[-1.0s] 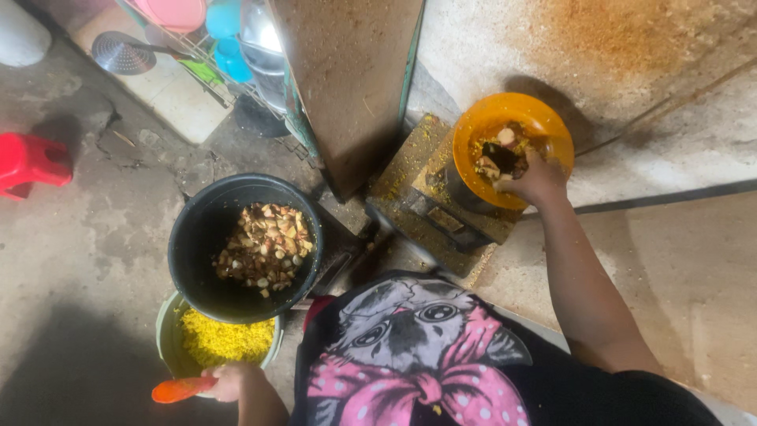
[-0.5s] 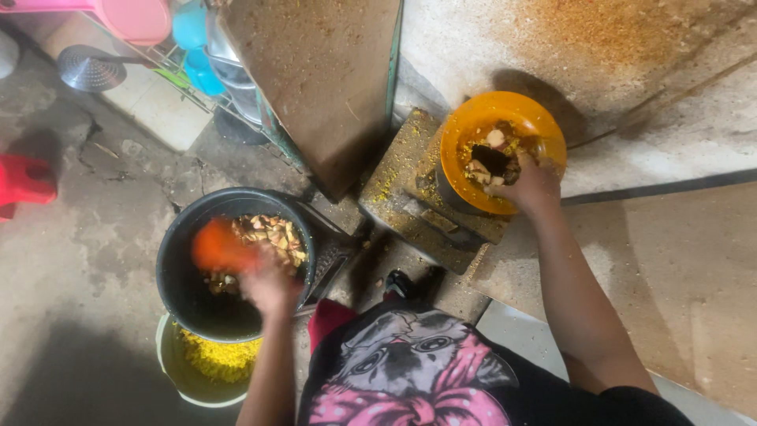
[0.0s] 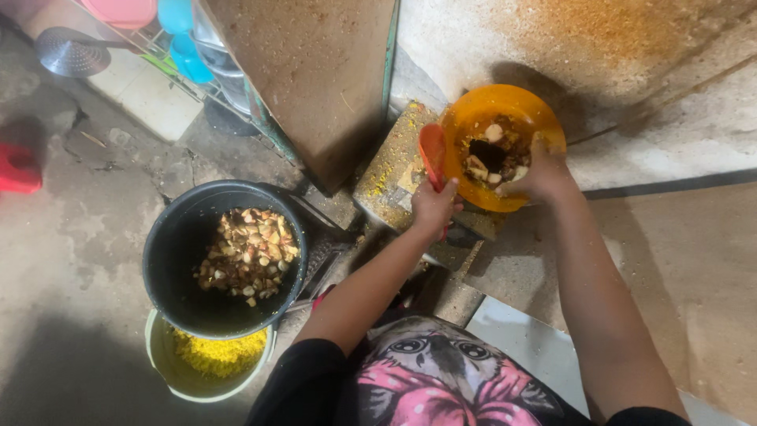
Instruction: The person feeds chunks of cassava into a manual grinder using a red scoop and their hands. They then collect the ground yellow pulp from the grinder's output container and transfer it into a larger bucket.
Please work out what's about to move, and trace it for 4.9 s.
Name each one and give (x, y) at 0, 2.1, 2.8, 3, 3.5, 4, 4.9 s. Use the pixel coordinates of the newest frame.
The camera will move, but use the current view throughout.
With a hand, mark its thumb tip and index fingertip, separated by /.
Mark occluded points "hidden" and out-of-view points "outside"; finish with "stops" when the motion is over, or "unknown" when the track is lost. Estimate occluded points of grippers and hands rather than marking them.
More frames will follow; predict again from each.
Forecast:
red plastic scoop: (433, 151) (249, 242) (232, 307) (240, 316) (238, 286) (240, 265) (166, 329)
black plastic basin: (225, 259) (225, 259) (225, 259) (242, 242) (242, 234) (236, 226) (220, 259)
handful of cassava chunks: hidden hidden hidden hidden (320, 288) (328, 294) (296, 273)
left hand: (455, 178)/(449, 176) (285, 245)/(277, 233) (252, 307)/(248, 310) (266, 308)/(261, 307) (271, 283)/(267, 280) (273, 266)/(264, 266) (187, 328)/(181, 320)
right hand: (493, 195)/(539, 127) (553, 135)/(554, 126) (291, 282)/(291, 254) (254, 271)/(252, 234) (310, 301)/(307, 274) (283, 270)/(279, 281) (310, 238)/(287, 243)

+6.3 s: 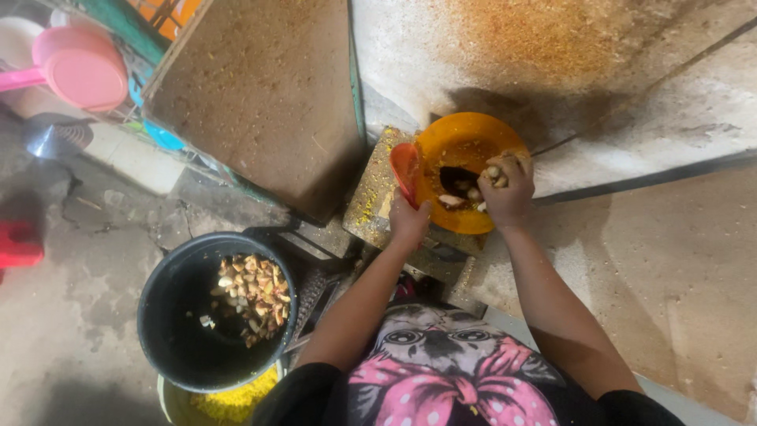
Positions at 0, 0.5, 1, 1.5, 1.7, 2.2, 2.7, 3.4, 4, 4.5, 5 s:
red plastic scoop: (406, 169) (412, 164) (424, 162) (425, 164) (424, 164) (424, 163) (423, 163) (297, 220) (248, 296) (247, 299) (240, 305)
handful of cassava chunks: (493, 178) (491, 184) (492, 193) (492, 196) (493, 196) (485, 198) (485, 200) (486, 199) (481, 203) (485, 192) (495, 187)
left hand: (430, 202)/(409, 191) (437, 195)/(418, 184) (445, 193)/(435, 181) (445, 196)/(438, 187) (445, 197)/(437, 189) (444, 197)/(438, 190) (443, 196)/(438, 191) (329, 241)/(330, 239) (282, 302)/(271, 301) (280, 304)/(272, 303) (269, 308)/(255, 311)
right hand: (483, 171)/(491, 156) (474, 179)/(481, 162) (475, 193)/(484, 177) (475, 194)/(485, 178) (476, 195)/(485, 179) (459, 204)/(479, 186) (465, 201)/(479, 189) (466, 202)/(478, 188) (477, 217)/(474, 197) (482, 202)/(480, 181) (487, 197)/(496, 174)

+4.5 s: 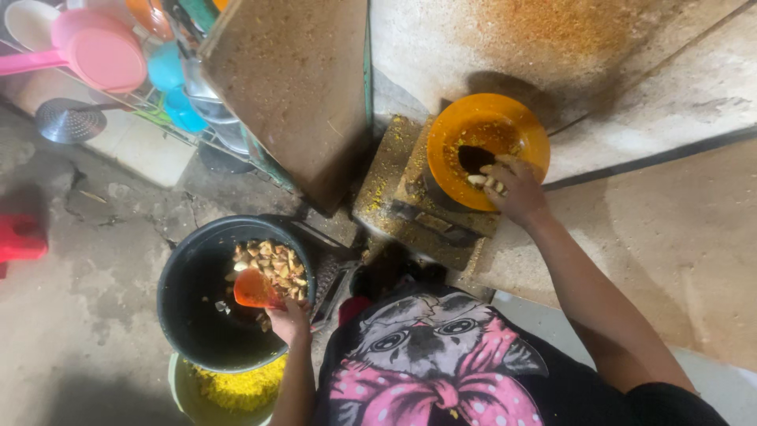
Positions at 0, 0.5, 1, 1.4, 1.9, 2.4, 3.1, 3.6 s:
red plastic scoop: (254, 290) (247, 296) (244, 287) (242, 287) (242, 285) (217, 314) (212, 337) (203, 315)
handful of cassava chunks: (490, 181) (500, 176) (508, 177) (510, 179) (514, 175) (534, 172) (550, 163) hidden
left hand: (288, 295)/(279, 294) (276, 299)/(262, 303) (275, 294)/(267, 292) (269, 292)/(258, 293) (271, 291)/(258, 292) (252, 306)/(245, 308) (246, 325)/(236, 327) (237, 308)/(228, 317)
right hand: (487, 192)/(485, 171) (491, 186)/(501, 163) (497, 183)/(507, 162) (498, 185)/(509, 163) (507, 182)/(506, 162) (532, 166)/(543, 169) (538, 167)/(545, 150) (327, 277)/(318, 257)

